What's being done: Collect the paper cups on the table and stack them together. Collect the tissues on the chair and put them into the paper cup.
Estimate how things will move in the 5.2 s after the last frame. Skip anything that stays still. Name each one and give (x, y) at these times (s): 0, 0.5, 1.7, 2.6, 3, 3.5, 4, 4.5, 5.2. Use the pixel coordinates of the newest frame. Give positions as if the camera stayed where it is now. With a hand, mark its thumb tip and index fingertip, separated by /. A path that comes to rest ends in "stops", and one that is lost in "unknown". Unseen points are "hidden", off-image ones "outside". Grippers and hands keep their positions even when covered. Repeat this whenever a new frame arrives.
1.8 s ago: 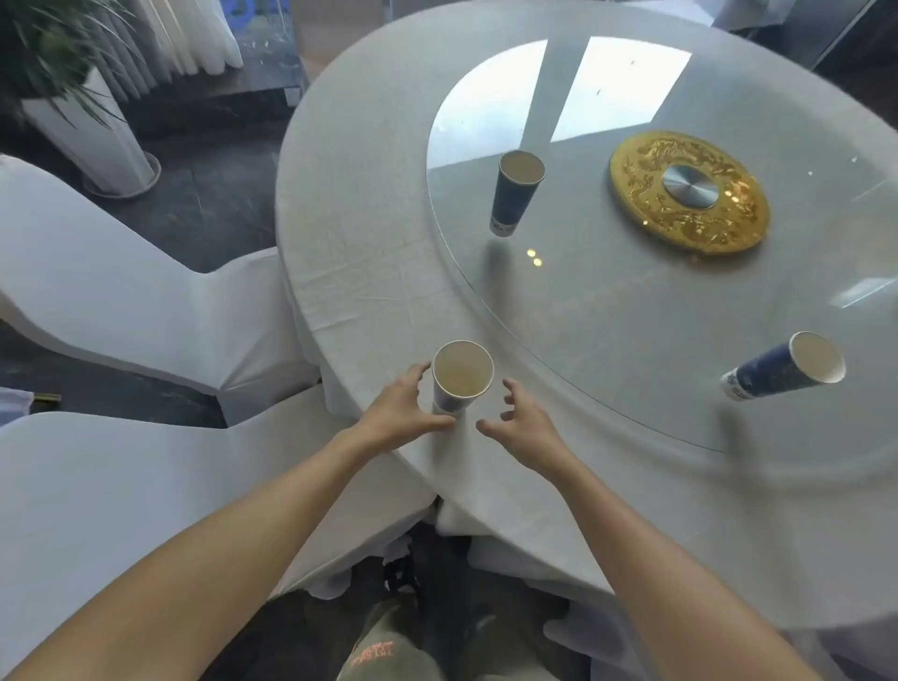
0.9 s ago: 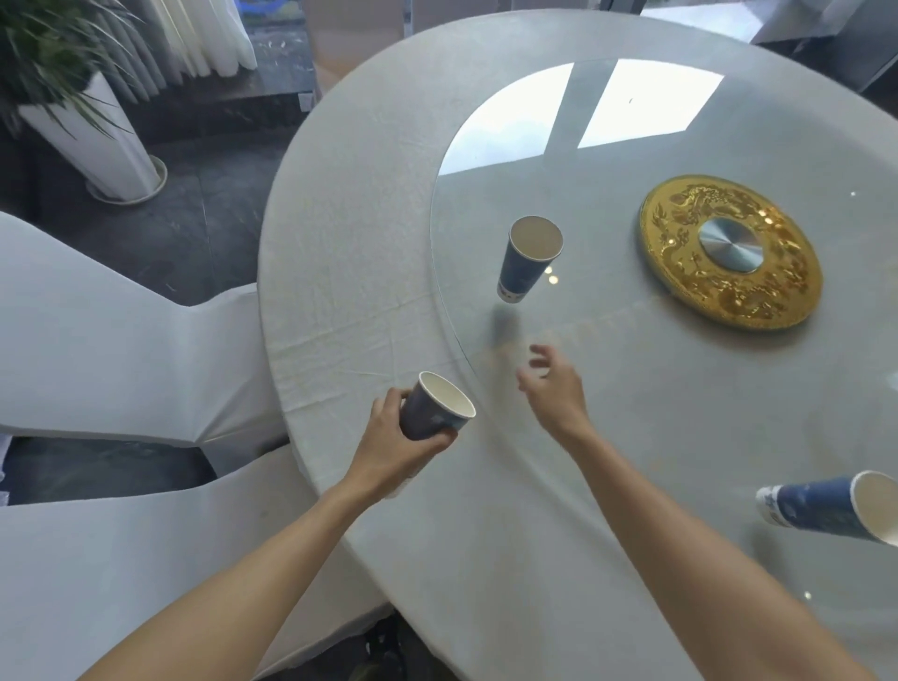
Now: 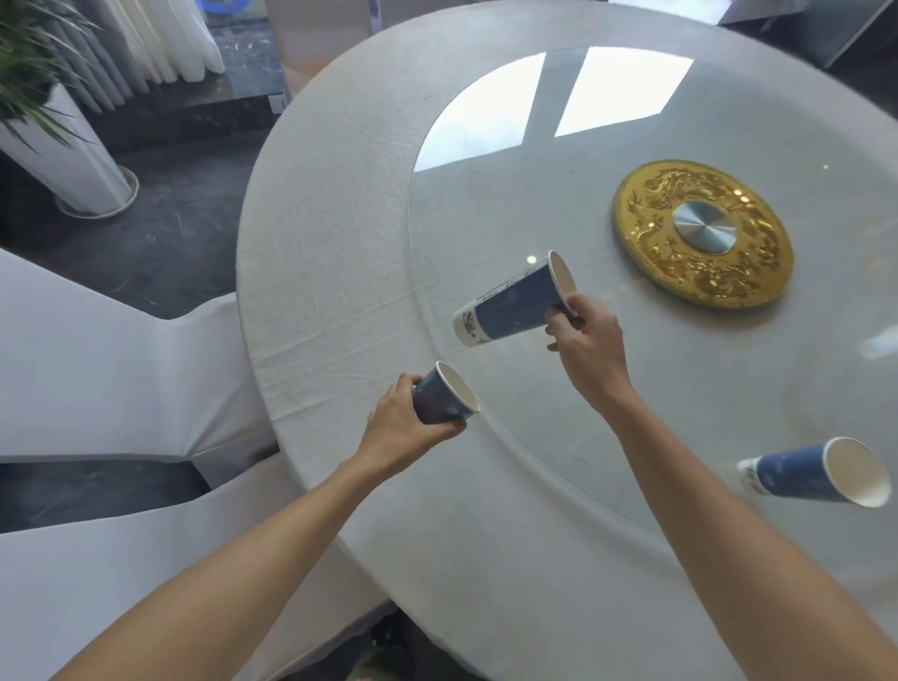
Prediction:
blue paper cup: (439, 397) (520, 482) (756, 611) outside outside outside outside outside outside
blue paper cup: (516, 302) (569, 460) (753, 565) outside outside outside outside outside outside
blue paper cup: (814, 473) (814, 473) (849, 503) outside outside outside outside outside outside
left hand: (465, 424)/(430, 390) (552, 527)/(530, 463) (772, 624)/(751, 564) outside outside outside outside outside outside
right hand: (555, 312)/(545, 311) (604, 502)/(589, 505) (887, 540)/(873, 542) outside outside outside outside outside outside

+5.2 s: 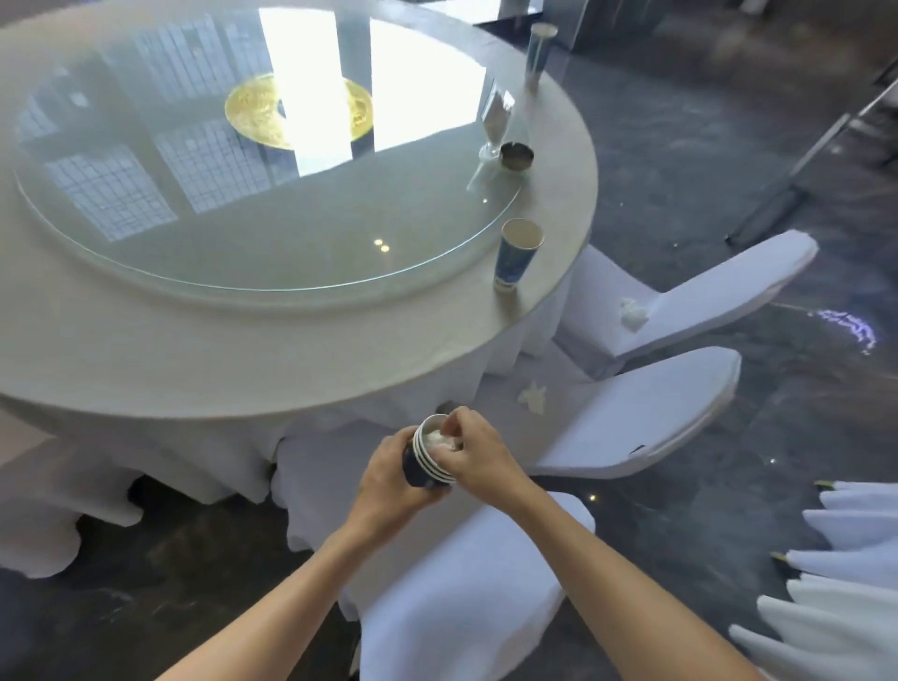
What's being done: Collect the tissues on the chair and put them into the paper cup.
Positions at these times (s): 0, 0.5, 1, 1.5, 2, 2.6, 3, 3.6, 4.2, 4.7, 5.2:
blue paper cup: (417, 466) (513, 458) (550, 430) (522, 408) (518, 413) (609, 339) (646, 306) (662, 289) (640, 296) (627, 303) (629, 269)
blue paper cup: (424, 459) (519, 451) (555, 422) (524, 402) (520, 408) (609, 334) (647, 301) (664, 285) hidden hidden (628, 264)
blue paper cup: (436, 448) (529, 437) (558, 408) (525, 390) (521, 397) (608, 325) (648, 291) (664, 274) (635, 284) (624, 291) (625, 255)
crumpled white tissue: (533, 399) (533, 399) (533, 399) (533, 399) (541, 409) (608, 318) hidden hidden hidden hidden hidden
crumpled white tissue: (633, 313) (633, 313) (633, 313) (633, 313) (633, 313) (633, 313) (633, 313) (633, 313) (633, 313) (635, 310) (625, 247)
left hand: (449, 491)/(432, 434) (558, 479)/(522, 426) (583, 434)/(541, 402) (541, 409)/(510, 389) (537, 411)/(508, 398) (633, 341)/(599, 323) (670, 309)/(634, 287) (688, 288)/(650, 275) (655, 295)/(625, 285) (643, 302)/(614, 293) (649, 266)/(613, 257)
right hand: (432, 446)/(441, 442) (546, 425)/(542, 438) (589, 386)/(579, 370) (561, 392)/(545, 378) (543, 400)/(536, 397) (616, 320)/(605, 317) (663, 294)/(668, 305) (684, 258)/(671, 261) (649, 297)/(627, 291) (635, 307)/(637, 307) (630, 249)/(627, 247)

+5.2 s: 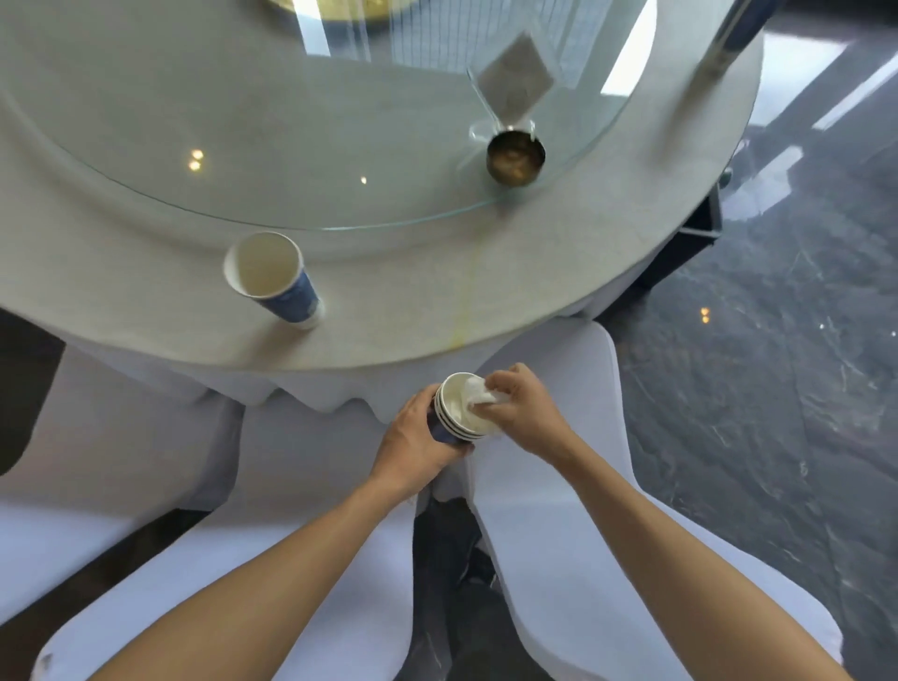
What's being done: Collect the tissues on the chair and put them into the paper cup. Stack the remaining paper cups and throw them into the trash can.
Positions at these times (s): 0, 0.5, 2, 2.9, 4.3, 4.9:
blue paper cup: (443, 427) (309, 426) (82, 387) (527, 437) outside outside
blue paper cup: (450, 420) (318, 417) (64, 357) (529, 421) outside outside
blue paper cup: (463, 404) (333, 400) (49, 328) (540, 381) outside outside
blue paper cup: (275, 279) (275, 279) (236, 276) (542, 455) outside outside
left hand: (472, 448)/(449, 393) (341, 451)/(312, 387) (93, 372)/(45, 337) (587, 488)/(517, 362) outside outside
right hand: (473, 402)/(481, 396) (343, 418)/(344, 430) (236, 323)/(266, 288) (511, 493)/(560, 441) outside outside

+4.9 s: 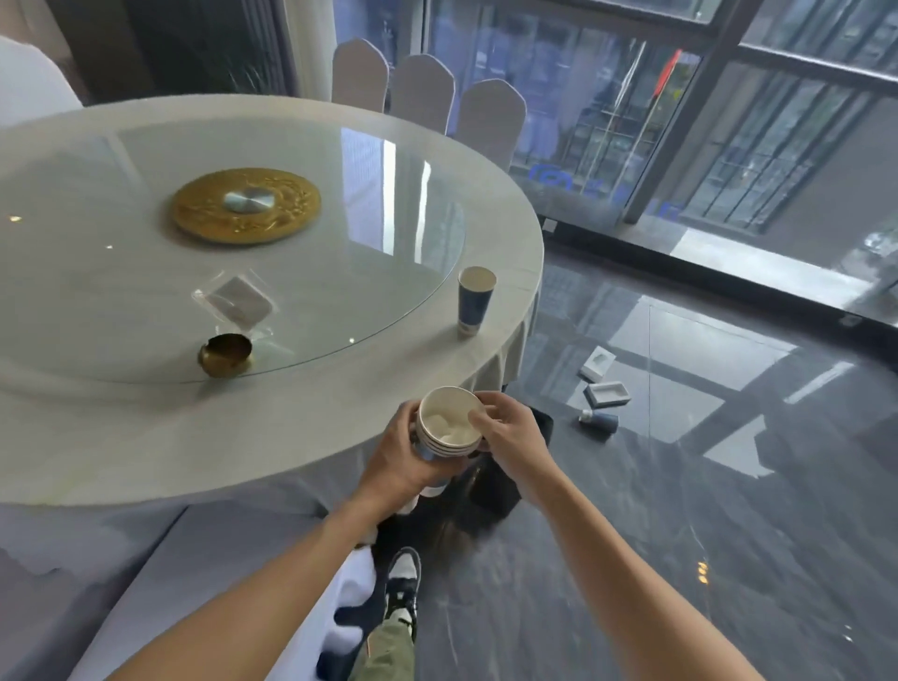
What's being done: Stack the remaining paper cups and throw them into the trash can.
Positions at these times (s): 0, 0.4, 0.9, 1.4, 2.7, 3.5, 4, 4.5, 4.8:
blue paper cup: (439, 449) (452, 321) (448, 288) (515, 229) (540, 274) hidden hidden hidden hidden
blue paper cup: (445, 442) (456, 316) (452, 284) (512, 223) (542, 270) hidden hidden hidden hidden
blue paper cup: (450, 421) (459, 313) (452, 286) (504, 228) (545, 273) (581, 350) (537, 426) (524, 446) (520, 443)
blue paper cup: (435, 465) (450, 331) (446, 295) (520, 243) (537, 279) hidden hidden hidden hidden
blue paper cup: (474, 299) (474, 299) (490, 283) (552, 295) (528, 315) hidden hidden hidden hidden
left hand: (471, 455)/(436, 404) (472, 323)/(446, 296) (467, 294)/(443, 272) (529, 229)/(502, 220) (554, 279)/(537, 263) (577, 342)/(576, 341) (531, 424)/(528, 424) (518, 448)/(521, 445) (517, 447)/(519, 444)
right hand: (473, 404)/(466, 394) (489, 282)/(489, 291) (515, 266)/(512, 276) (575, 273)/(574, 281) (577, 260)/(544, 286) (595, 341)/(587, 339) (547, 417)/(541, 416) (531, 444)/(531, 449) (528, 444)/(528, 450)

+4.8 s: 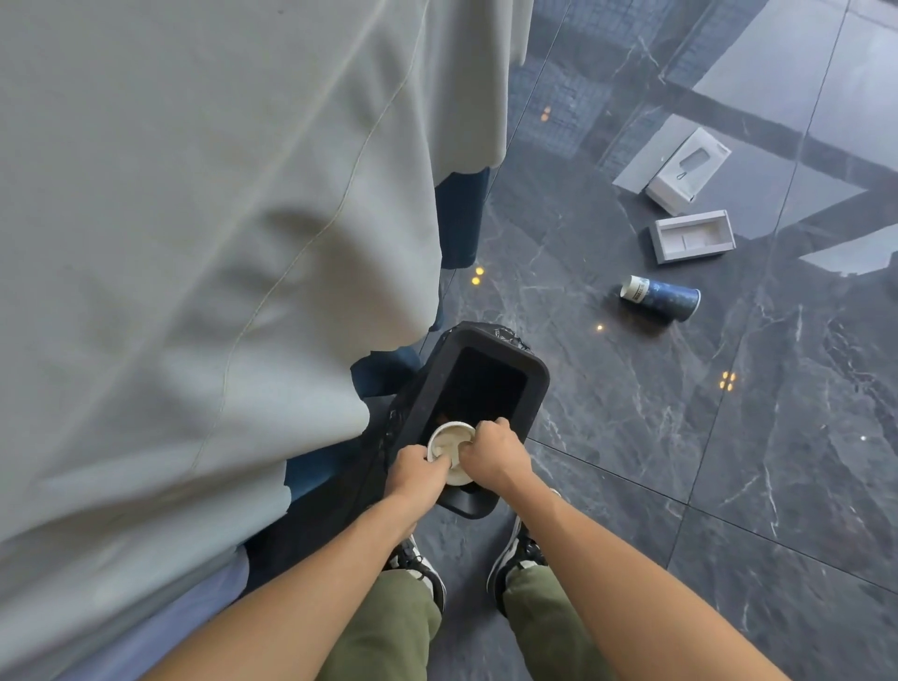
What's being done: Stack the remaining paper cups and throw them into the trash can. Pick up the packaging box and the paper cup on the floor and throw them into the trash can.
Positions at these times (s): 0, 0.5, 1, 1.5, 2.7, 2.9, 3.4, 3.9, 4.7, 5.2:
blue paper cup: (450, 449) (472, 396) hidden hidden hidden hidden hidden hidden hidden hidden
blue paper cup: (662, 298) (662, 298) (662, 298) (662, 298) (684, 291) (664, 308) (672, 250) (682, 195) (640, 195) (642, 192)
open white box tray: (692, 236) (692, 236) (692, 236) (692, 236) (692, 236) (696, 236) (723, 213) (706, 215) (659, 226) (664, 225)
left hand: (438, 465)/(435, 477) (441, 495)/(445, 475) (865, 477)/(796, 420) outside (698, 293)/(683, 262) (667, 310)/(664, 281) (687, 254)/(675, 238) (706, 183)/(686, 194) (666, 184)/(643, 186) (670, 178)/(641, 184)
right hand: (471, 446)/(474, 448) (527, 500)/(509, 498) outside outside (730, 251)/(721, 231) (710, 263)/(702, 255) (726, 232)/(724, 227) (680, 228)/(674, 229) (668, 173)/(694, 199) (692, 192)/(693, 188)

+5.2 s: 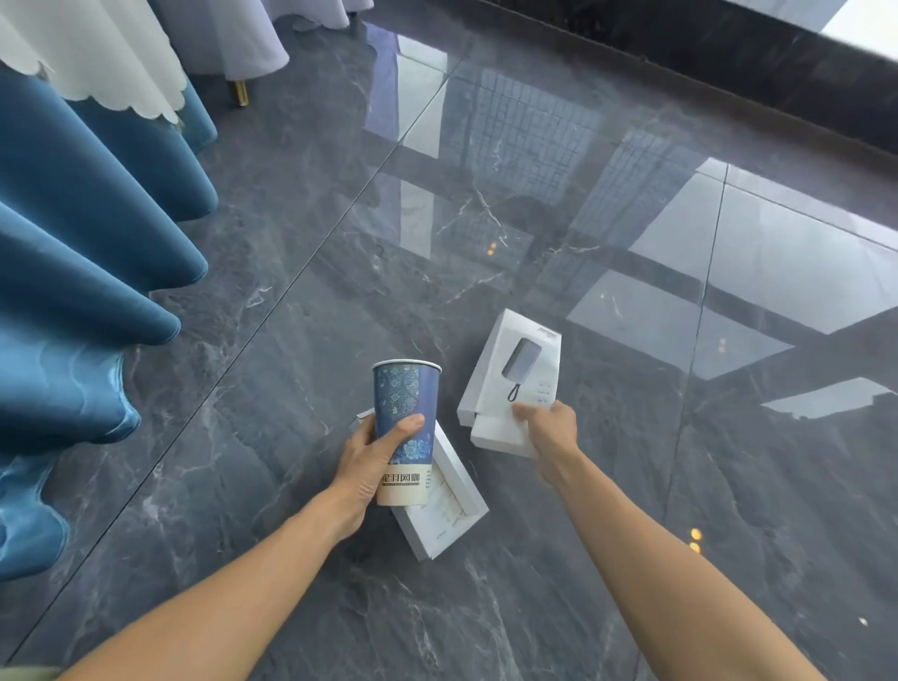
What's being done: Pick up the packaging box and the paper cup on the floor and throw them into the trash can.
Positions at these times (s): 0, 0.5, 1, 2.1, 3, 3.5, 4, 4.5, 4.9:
blue paper cup: (406, 428) outside hidden hidden hidden hidden hidden hidden hidden
right hand: (521, 414)/(524, 406) (886, 678)/(759, 638) unknown

